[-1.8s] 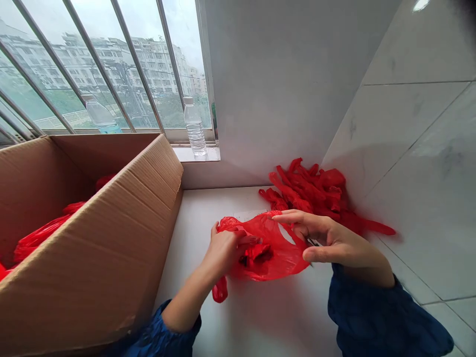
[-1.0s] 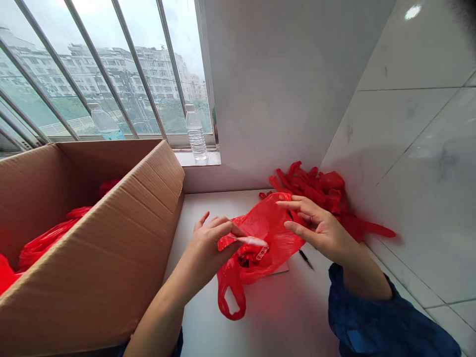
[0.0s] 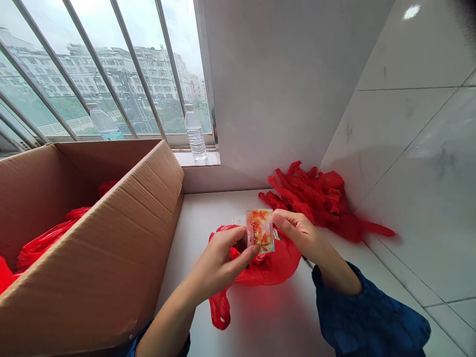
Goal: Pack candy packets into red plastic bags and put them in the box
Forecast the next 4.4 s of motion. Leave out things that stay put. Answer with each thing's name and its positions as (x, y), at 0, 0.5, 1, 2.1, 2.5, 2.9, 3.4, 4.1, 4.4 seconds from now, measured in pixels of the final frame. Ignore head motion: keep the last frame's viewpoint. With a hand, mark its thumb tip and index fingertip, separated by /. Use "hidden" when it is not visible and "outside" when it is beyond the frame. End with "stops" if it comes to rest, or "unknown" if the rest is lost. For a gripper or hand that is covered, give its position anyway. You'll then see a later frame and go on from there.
left hand: (261, 245)/(255, 256) (248, 233)/(243, 244) (256, 236)/(256, 235) (254, 227)/(254, 250) (248, 227)/(253, 254) (240, 221)/(235, 245) (242, 221)/(242, 225) (239, 220)/(234, 238) (238, 222)/(231, 240)
right hand: (270, 218)/(274, 236) (263, 242)/(259, 239) (262, 241)/(258, 240) (262, 230)/(266, 244) (264, 233)/(263, 240) (266, 225)/(273, 239) (267, 223)/(272, 236) (270, 219)/(280, 237) (270, 222)/(280, 240)

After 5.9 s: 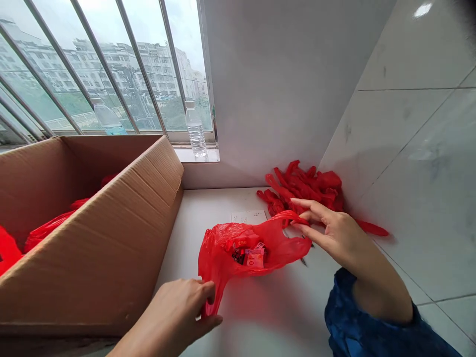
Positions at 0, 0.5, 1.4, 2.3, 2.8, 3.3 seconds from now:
red plastic bag with candy: (254, 248) (266, 245) (261, 247) (250, 245) (249, 240) (258, 257)
left hand: (212, 315)/(208, 316) (198, 200)/(193, 205) (255, 217)/(252, 196) (238, 203)/(238, 199) (226, 201)/(224, 198) (255, 249)/(265, 232)
right hand: (297, 223)/(291, 204) (326, 181)/(319, 190) (272, 196)/(264, 203) (274, 233)/(277, 240) (282, 242)/(291, 250) (280, 237)/(282, 235)

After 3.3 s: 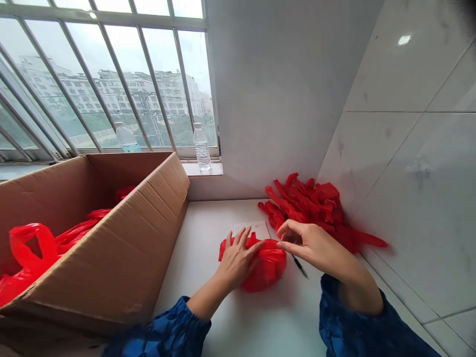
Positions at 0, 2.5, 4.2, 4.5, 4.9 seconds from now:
pile of red plastic bags: (312, 209) (312, 209) (304, 205) (287, 205) (287, 207)

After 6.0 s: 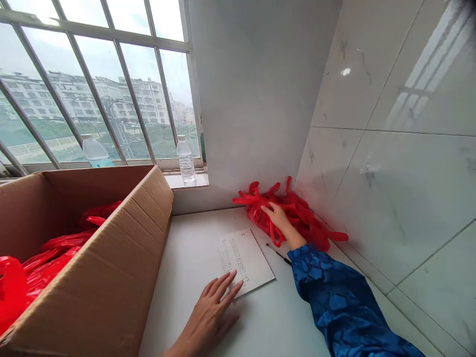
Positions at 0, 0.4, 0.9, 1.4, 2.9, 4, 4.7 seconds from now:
red plastic bag with candy: (262, 214) (271, 221) (241, 272) (237, 266) (240, 270) (234, 257) (240, 263)
left hand: (234, 311)/(244, 282) (236, 319)/(245, 298) (213, 255)/(219, 259) (228, 256)/(230, 261) (232, 252)/(236, 253) (207, 230)/(206, 230) (210, 252)/(208, 226)
right hand: (261, 205)/(262, 208) (275, 215)/(272, 215) (255, 245)/(251, 243) (243, 263)/(244, 263) (252, 252)/(250, 252) (268, 222)/(268, 224) unknown

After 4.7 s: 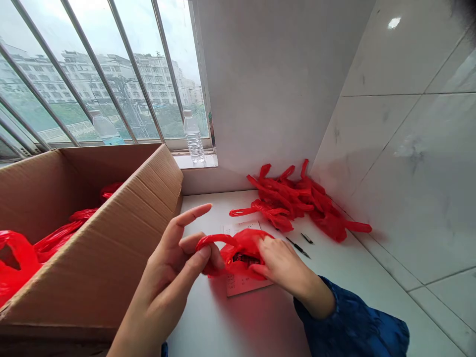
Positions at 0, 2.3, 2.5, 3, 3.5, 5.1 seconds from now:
red plastic bag with candy: (244, 254) (253, 270) (253, 262) (259, 272) (253, 285) (254, 270)
red packet with gold character: hidden hidden (253, 261) (246, 227) (250, 220) (272, 286)
left hand: (209, 240)/(208, 210) (211, 251)/(225, 220) (202, 237)/(218, 211) (231, 230)/(241, 234) (245, 229)/(248, 241) (235, 301)/(251, 280)

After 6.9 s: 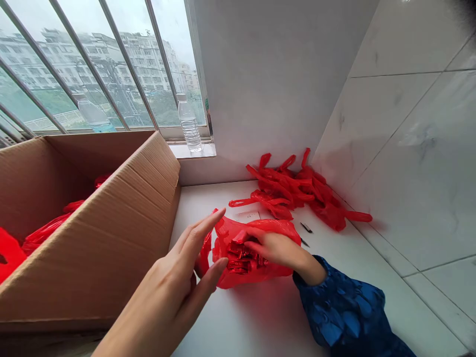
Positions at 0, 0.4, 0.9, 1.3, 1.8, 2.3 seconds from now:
red plastic bag with candy: (251, 255) (254, 275) (250, 272) stops
small red and gold candy: hidden (252, 246) (244, 223) stops
left hand: (222, 262)/(225, 216) (218, 246)/(238, 243) (228, 228)/(235, 212) (227, 225)/(237, 216) (228, 223)/(237, 218) (229, 225)/(238, 223)

